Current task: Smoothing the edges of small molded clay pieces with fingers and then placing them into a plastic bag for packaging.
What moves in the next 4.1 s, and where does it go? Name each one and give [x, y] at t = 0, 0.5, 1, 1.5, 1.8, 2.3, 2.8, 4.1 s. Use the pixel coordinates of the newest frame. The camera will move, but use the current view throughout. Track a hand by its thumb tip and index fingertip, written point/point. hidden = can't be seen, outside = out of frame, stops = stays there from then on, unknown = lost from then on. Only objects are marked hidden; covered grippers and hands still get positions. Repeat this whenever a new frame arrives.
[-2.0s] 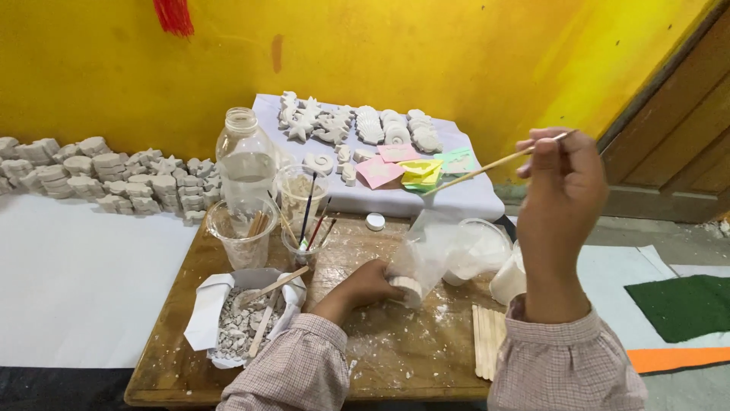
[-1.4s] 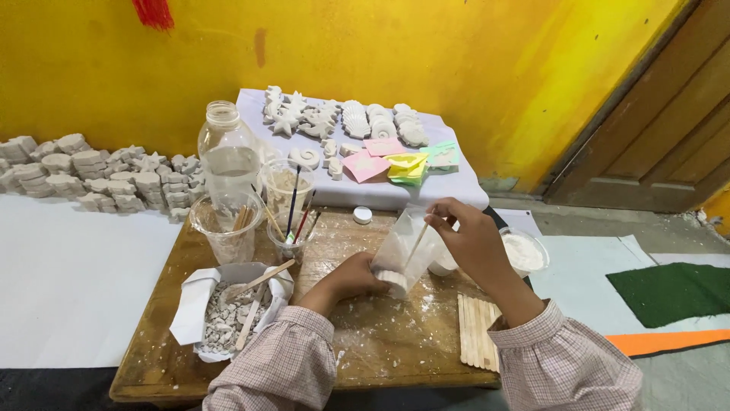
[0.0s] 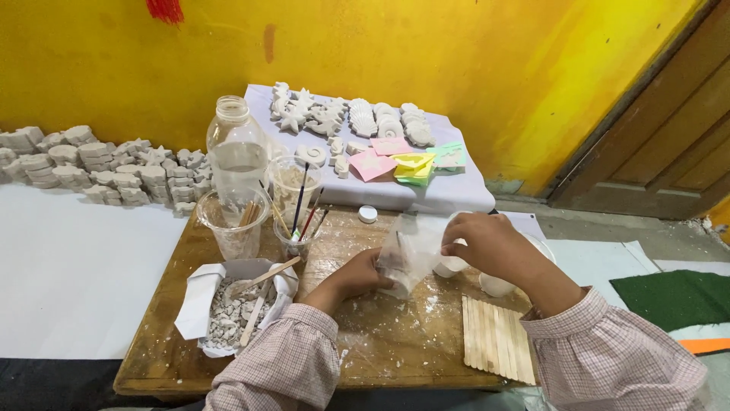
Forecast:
small strip of paint pots: hidden hidden hidden hidden [364, 185] [443, 209] [428, 239] hidden
left hand: [396, 288]/[405, 265] [394, 284]/[405, 260] [384, 293]/[393, 270] [397, 286]/[406, 264] [396, 285]/[408, 265] [397, 286]/[410, 262] [398, 286]/[410, 263] [404, 257]/[409, 247]
right hand: [446, 252]/[445, 258] [336, 255]/[318, 246] [301, 226]/[302, 234] [303, 215]/[299, 224] [350, 197]/[346, 200] [448, 205]/[448, 201] [430, 235]/[429, 237] [459, 256]/[458, 258]

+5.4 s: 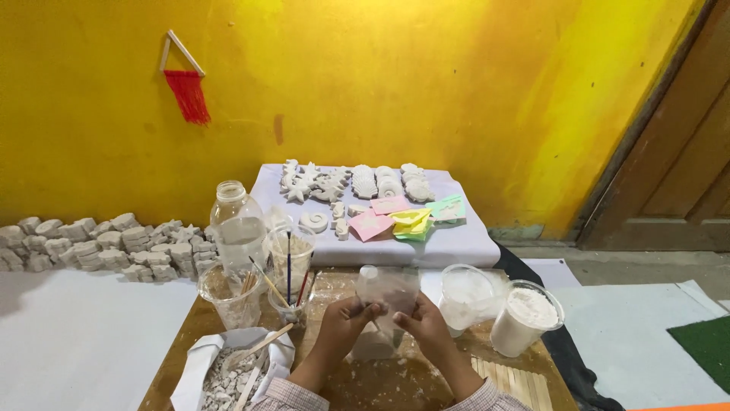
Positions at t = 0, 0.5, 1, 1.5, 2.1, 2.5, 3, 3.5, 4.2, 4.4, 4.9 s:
clear plastic bag with white clay pieces: [386, 311] [385, 319] [398, 315] [400, 314] [395, 313] [394, 316] [382, 318] [382, 321] [384, 317] [384, 318] [383, 325]
thin wooden-handled paintbrush: [372, 320] [376, 324] [387, 311] [390, 310] [381, 303] [385, 322] [371, 320] stops
left hand: [380, 309]/[384, 308] [382, 312]/[387, 314] [383, 319]/[385, 315] [388, 329]/[386, 326] [377, 313]/[370, 327] [383, 313]/[379, 309] [365, 301]/[363, 303] [363, 300]/[362, 303] [364, 300]/[363, 294] [360, 300]/[361, 288] [358, 303]/[362, 302]
right hand: [391, 315]/[387, 295] [421, 305]/[402, 293] [419, 296]/[407, 294] [423, 296]/[409, 294] [388, 317]/[389, 310] [394, 314]/[388, 311] [402, 312]/[391, 310] [419, 303]/[410, 301] [423, 305]/[417, 296] [421, 305]/[416, 292] [423, 305]/[418, 304]

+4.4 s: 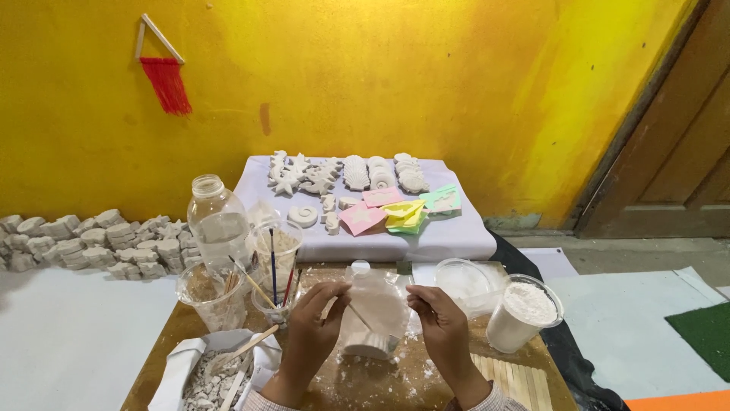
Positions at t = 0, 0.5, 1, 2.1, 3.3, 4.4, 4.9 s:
clear plastic bag with white clay pieces: [374, 317] [373, 326] [373, 326] [371, 326] [365, 329] [368, 334] [372, 338]
left hand: [349, 300]/[349, 287] [346, 303]/[350, 302] [346, 305]/[349, 306] [347, 304]/[341, 297] [340, 301]/[329, 294] [353, 318]/[363, 296] [368, 320]/[361, 299]
right hand: [414, 303]/[408, 289] [416, 303]/[411, 302] [412, 306]/[408, 299] [399, 310]/[396, 299] [393, 314]/[389, 308] [389, 314]/[388, 328] [387, 326]/[385, 339]

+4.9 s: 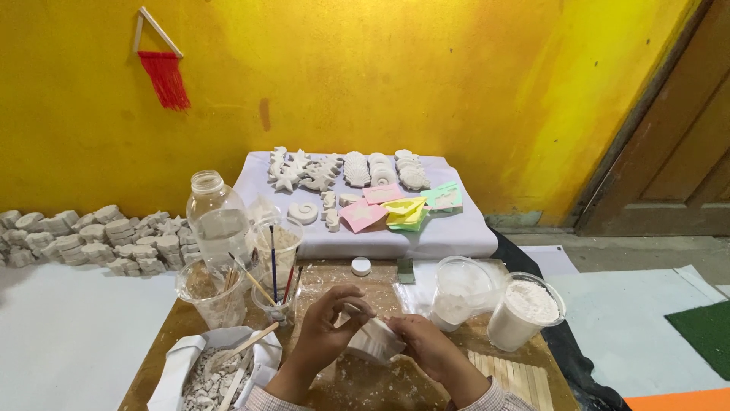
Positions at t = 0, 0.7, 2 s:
right hand: [387, 324]/[385, 337] [375, 325]/[376, 316] [376, 322]/[371, 329]

